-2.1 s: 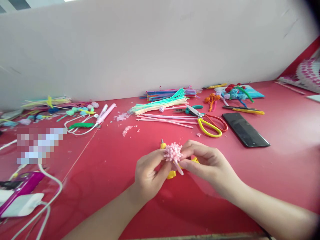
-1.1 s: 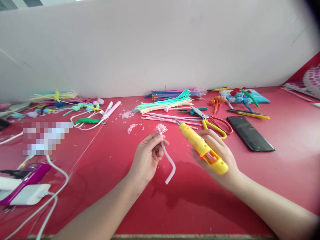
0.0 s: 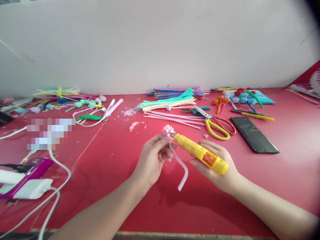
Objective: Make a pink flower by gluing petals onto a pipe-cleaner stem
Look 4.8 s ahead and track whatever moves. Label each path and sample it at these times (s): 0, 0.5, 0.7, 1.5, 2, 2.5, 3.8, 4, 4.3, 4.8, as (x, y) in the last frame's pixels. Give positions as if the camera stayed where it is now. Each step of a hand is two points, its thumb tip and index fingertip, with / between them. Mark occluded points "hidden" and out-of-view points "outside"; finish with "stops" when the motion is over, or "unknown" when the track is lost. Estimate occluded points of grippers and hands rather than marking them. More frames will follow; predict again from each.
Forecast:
pink pipe-cleaner flower with stem: (169, 135) (169, 135) (169, 135) (162, 131) (166, 133) (170, 136) (185, 148) stops
yellow hot glue gun: (199, 153) (198, 153) (198, 152) (199, 152) (191, 162) stops
small pink petal: (205, 136) (205, 136) (205, 136) (205, 136) hidden hidden (190, 147) stops
left hand: (171, 139)/(170, 142) (171, 139)/(170, 141) (170, 139)/(169, 141) (164, 135)/(163, 137) (166, 137)/(167, 141) (171, 139)/(171, 144) (186, 153)/(184, 159) stops
right hand: (190, 160)/(198, 162) (189, 159)/(198, 163) (190, 159)/(197, 163) (189, 157)/(196, 160) (195, 147)/(192, 146) (205, 134)/(203, 135) (195, 148)/(194, 150) stops

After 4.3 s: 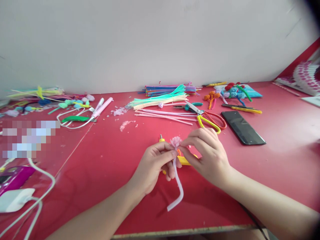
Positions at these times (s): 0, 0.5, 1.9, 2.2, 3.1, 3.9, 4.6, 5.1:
pink pipe-cleaner flower with stem: (175, 147) (175, 146) (172, 153) (173, 154) (173, 154) (176, 153) (178, 157) (177, 156)
left hand: (177, 151)/(175, 157) (176, 150)/(175, 156) (167, 157)/(173, 155) (168, 158)/(175, 159) (168, 158)/(175, 158) (171, 157)/(174, 157) (176, 165)/(177, 171) (172, 162)/(180, 161)
right hand: (185, 146)/(184, 149) (184, 147)/(184, 148) (182, 158)/(182, 160) (181, 160)/(181, 162) (182, 158)/(182, 160) (186, 168)/(183, 147) (194, 176)/(182, 176) (197, 170)/(186, 173)

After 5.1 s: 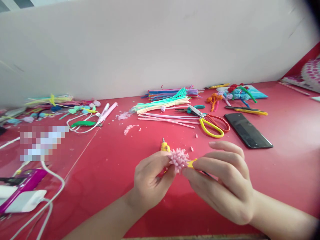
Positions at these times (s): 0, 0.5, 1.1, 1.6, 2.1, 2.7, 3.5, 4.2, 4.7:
pink pipe-cleaner flower with stem: (178, 160) (176, 149) (176, 149) (167, 143) (171, 145) (174, 141) (178, 132) (175, 148) (177, 149)
left hand: (174, 166)/(182, 165) (175, 154)/(177, 155) (175, 152)/(180, 160) (169, 146)/(170, 150) (173, 146)/(174, 154) (174, 147)/(177, 153) (177, 151)/(179, 148) (177, 154)/(174, 166) (181, 158)/(179, 168)
right hand: (198, 175)/(187, 178) (195, 144)/(194, 143) (184, 150)/(179, 141) (173, 166)/(171, 170) (173, 166)/(175, 175) (178, 158)/(184, 171) (187, 149)/(188, 163) (186, 150)/(183, 148) (187, 151)/(183, 150)

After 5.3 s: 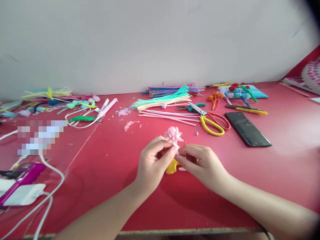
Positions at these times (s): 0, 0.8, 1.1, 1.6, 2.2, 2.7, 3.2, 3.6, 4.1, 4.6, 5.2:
pink pipe-cleaner flower with stem: (173, 138) (174, 158) (162, 147) (166, 142) (160, 133) (162, 135) (162, 134) (162, 135) (154, 127) (166, 131) (167, 137)
yellow hot glue gun: (173, 165) (173, 165) (178, 159) (219, 141) (200, 170) (197, 164) (197, 163) (196, 162) (190, 146) (179, 165) (179, 165)
small pink petal: (197, 133) (197, 133) (197, 133) (197, 133) (197, 133) (197, 133) (197, 133) (197, 133) (197, 133) (193, 132) (186, 129)
left hand: (175, 148)/(175, 154) (162, 158)/(171, 154) (155, 149)/(164, 155) (164, 149)/(170, 157) (161, 139)/(163, 148) (163, 140)/(166, 149) (163, 140)/(166, 148) (162, 139)/(166, 148) (156, 132)/(160, 138) (165, 136)/(165, 139) (166, 142)/(165, 144)
right hand: (179, 156)/(182, 164) (186, 167)/(179, 160) (193, 163)/(178, 153) (200, 148)/(201, 141) (195, 174)/(196, 170) (192, 166)/(199, 170) (192, 166)/(200, 170) (190, 166)/(199, 169) (189, 155)/(190, 153) (194, 138)/(190, 138) (192, 132)/(187, 134)

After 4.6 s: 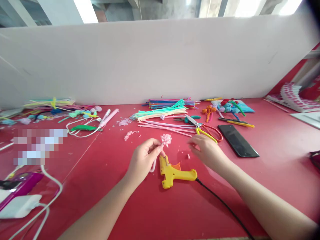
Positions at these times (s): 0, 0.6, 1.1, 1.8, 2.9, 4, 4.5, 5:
pink pipe-cleaner flower with stem: (165, 142) (165, 148) (168, 151) (171, 152) (171, 151) (170, 149) (169, 151) (171, 155)
small pink petal: (188, 143) (182, 141) (176, 149) (175, 152) hidden hidden hidden hidden
left hand: (163, 147)/(163, 149) (164, 152)/(164, 154) (166, 154)/(166, 158) (169, 156)/(167, 161) (171, 156)/(171, 158) (170, 150)/(172, 147) (173, 153)/(173, 147) (173, 156)/(173, 149)
right hand: (190, 148)/(187, 148) (188, 143)/(184, 145) (181, 152)/(180, 155) (181, 151)/(182, 154) (187, 148)/(180, 145) (176, 155)/(171, 150) (178, 155)/(173, 150) (180, 152)/(181, 156)

